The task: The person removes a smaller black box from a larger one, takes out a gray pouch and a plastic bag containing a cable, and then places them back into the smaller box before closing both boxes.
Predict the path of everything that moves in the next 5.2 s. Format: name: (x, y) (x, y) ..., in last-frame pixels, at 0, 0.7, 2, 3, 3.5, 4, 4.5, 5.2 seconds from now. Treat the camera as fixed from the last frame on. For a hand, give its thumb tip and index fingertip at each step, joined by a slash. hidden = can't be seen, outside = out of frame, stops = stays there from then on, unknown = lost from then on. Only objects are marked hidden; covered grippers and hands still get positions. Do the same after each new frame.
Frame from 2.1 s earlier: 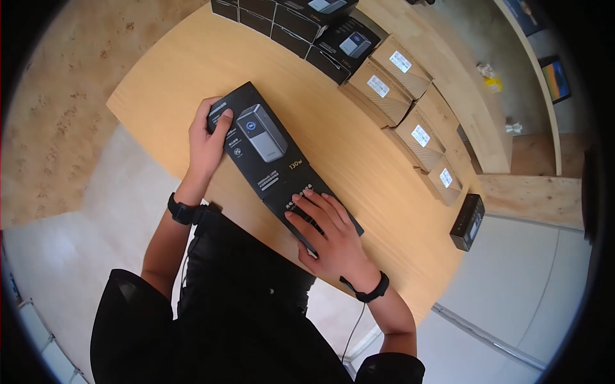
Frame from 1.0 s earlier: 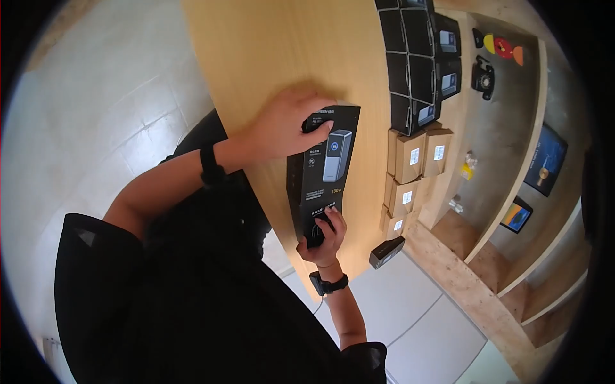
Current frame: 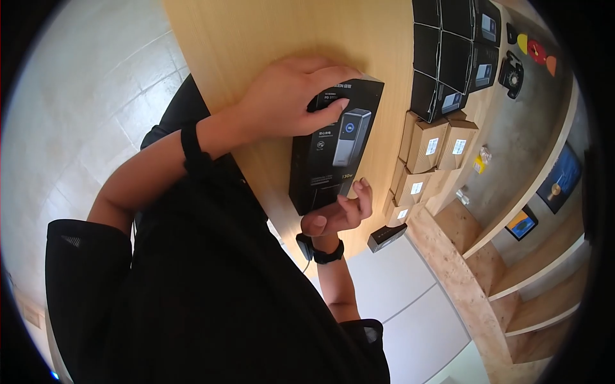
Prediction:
black printed outer box: (338, 144) (338, 132) (333, 118) (341, 166) (334, 246) (343, 244) stops
left hand: (339, 100)/(358, 76) (339, 100)/(356, 77) (341, 101)/(355, 81) (372, 176)/(385, 163) (360, 190)/(363, 192) (358, 187)/(363, 190) stops
right hand: (322, 215)/(342, 194) (334, 199)/(350, 176) (299, 174)/(297, 182) (342, 204)/(391, 194) (348, 255)/(356, 263) (358, 252)/(363, 261) (363, 254)/(365, 263) (381, 240)/(388, 247)

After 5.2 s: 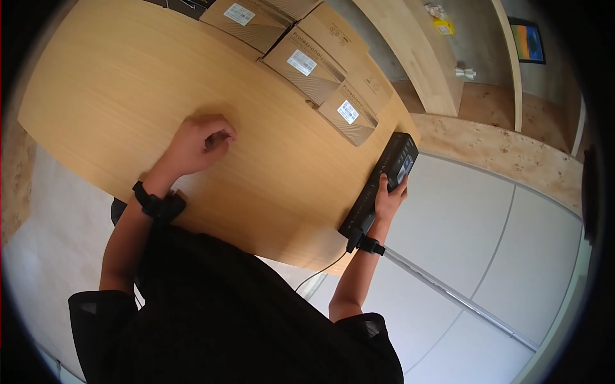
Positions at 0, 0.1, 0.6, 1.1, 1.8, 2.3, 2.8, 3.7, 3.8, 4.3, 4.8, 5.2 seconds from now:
black printed outer box: hidden hidden hidden hidden outside outside (122, 36) (147, 158) (142, 148) (134, 118) (105, 92) (105, 92)
black inner box with robot drawing: hidden hidden hidden hidden hidden hidden hidden hidden hidden (190, 189) (236, 172) (219, 163)
left hand: (224, 140)/(228, 138) (225, 141)/(229, 138) (226, 140)/(229, 138) (226, 143)/(230, 141) (186, 91)/(188, 82) (150, 1)/outside (129, 110)/(127, 64) (134, 135)/(141, 104) (129, 121)/(134, 98) (116, 84)/(119, 77) (117, 97)/(121, 81) (183, 173)/(180, 168)
right hand: (383, 175)/(406, 176) (383, 175)/(405, 177) (382, 178)/(404, 182) (383, 182)/(404, 188) (386, 182)/(407, 189) (329, 190)/(341, 181) (180, 139)/(194, 105) (177, 161)/(180, 145) (183, 165)/(185, 144) (210, 199)/(220, 174) (242, 205)/(258, 192) (229, 192)/(246, 189)

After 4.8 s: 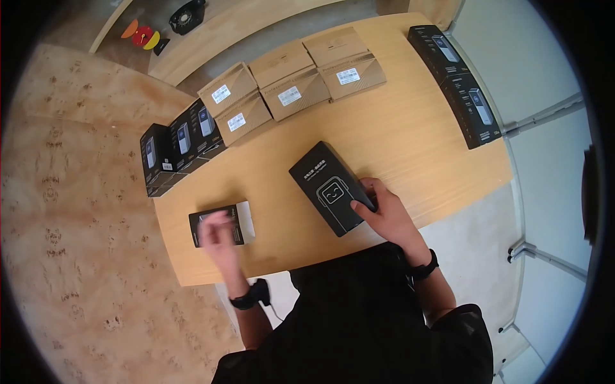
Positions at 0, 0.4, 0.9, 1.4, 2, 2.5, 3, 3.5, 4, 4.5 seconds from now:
black inner box with robot drawing: (332, 189) (316, 195) (311, 200) (302, 199) (304, 198) (306, 199) (306, 200) (307, 202) stops
left hand: (223, 219)/(218, 211) (302, 222)/(301, 221) (295, 228)/(298, 234) (246, 229)/(255, 201) (305, 226)/(276, 195) (283, 224)/(258, 205) (297, 227)/(281, 202) (324, 252)/(282, 201) (321, 247)/(284, 202) (293, 231)/(286, 216)
right hand: (354, 205)/(363, 186) (340, 206)/(350, 193) (332, 207)/(345, 202) (332, 187)/(319, 180) (318, 222)/(311, 206) (345, 202)/(347, 191) (330, 207)/(332, 183) (336, 233)/(325, 181) (319, 209)/(308, 197) (321, 205)/(310, 197)

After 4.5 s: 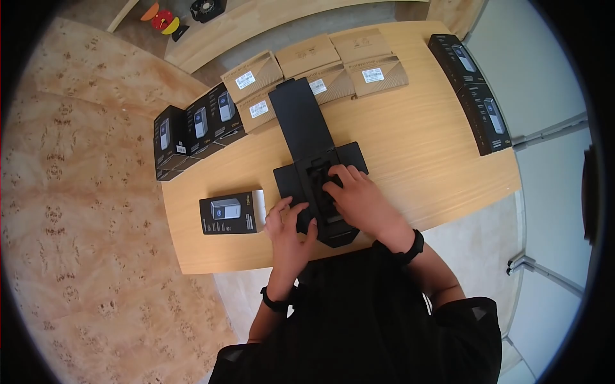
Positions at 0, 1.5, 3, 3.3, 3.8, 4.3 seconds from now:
gray fabric pouch: (322, 187) (293, 186) (293, 223) (304, 226) (292, 222) (234, 213)
left hand: (310, 222)/(304, 206) (301, 224)/(299, 221) (259, 219)/(258, 211) (271, 223)/(275, 210) (240, 220)/(242, 213) (188, 217)/(188, 214)
right hand: (340, 198)/(331, 189) (335, 195)/(328, 184) (316, 240)/(297, 224) (322, 248)/(307, 227) (336, 207)/(328, 210) (341, 195)/(337, 185)

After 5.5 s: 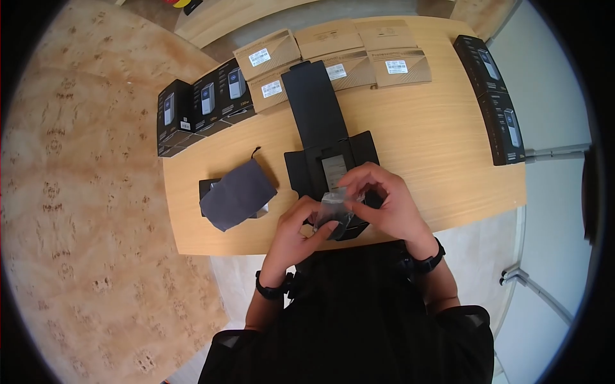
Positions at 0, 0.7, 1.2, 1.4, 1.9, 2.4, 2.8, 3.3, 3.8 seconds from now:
left hand: (333, 225)/(327, 213) (328, 224)/(332, 198) (331, 227)/(334, 199) (331, 227)/(333, 200) (324, 226)/(317, 217) (321, 225)/(317, 225) (320, 229)/(315, 231) (322, 228)/(316, 230) (309, 221)/(304, 224)
right hand: (351, 206)/(344, 184) (345, 201)/(345, 192) (342, 201)/(345, 194) (342, 200)/(346, 195) (338, 217)/(339, 213) (336, 222)/(336, 222) (336, 227)/(334, 225) (329, 224)/(338, 218) (327, 221)/(337, 219)

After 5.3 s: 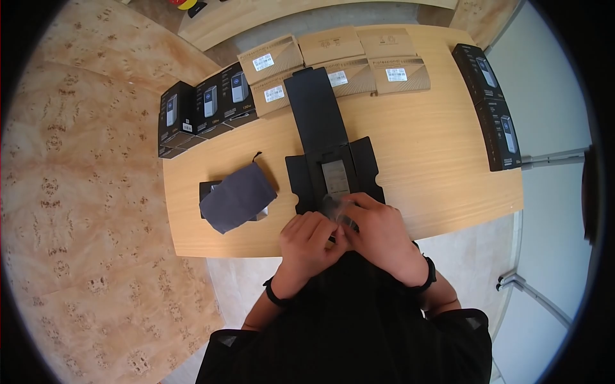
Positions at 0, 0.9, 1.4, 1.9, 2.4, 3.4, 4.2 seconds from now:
small clear plastic bag: (336, 211) (326, 228) (327, 213) (311, 205) (297, 203) (230, 189) (230, 189)
coiled black cable: (335, 210) (311, 228) (320, 213) (321, 205) (324, 202) (335, 194) (314, 212)
left hand: (337, 228)/(331, 231) (280, 216)/(304, 197) (302, 221)/(299, 199) (282, 212)/(279, 198) (269, 211)/(267, 199) (244, 217)/(231, 205) (301, 208)/(306, 201)
right hand: (343, 226)/(344, 215) (338, 234)/(338, 225) (344, 219)/(341, 211) (354, 205)/(352, 199) (361, 196)/(359, 191) (362, 190)/(356, 183) (338, 209)/(336, 203)

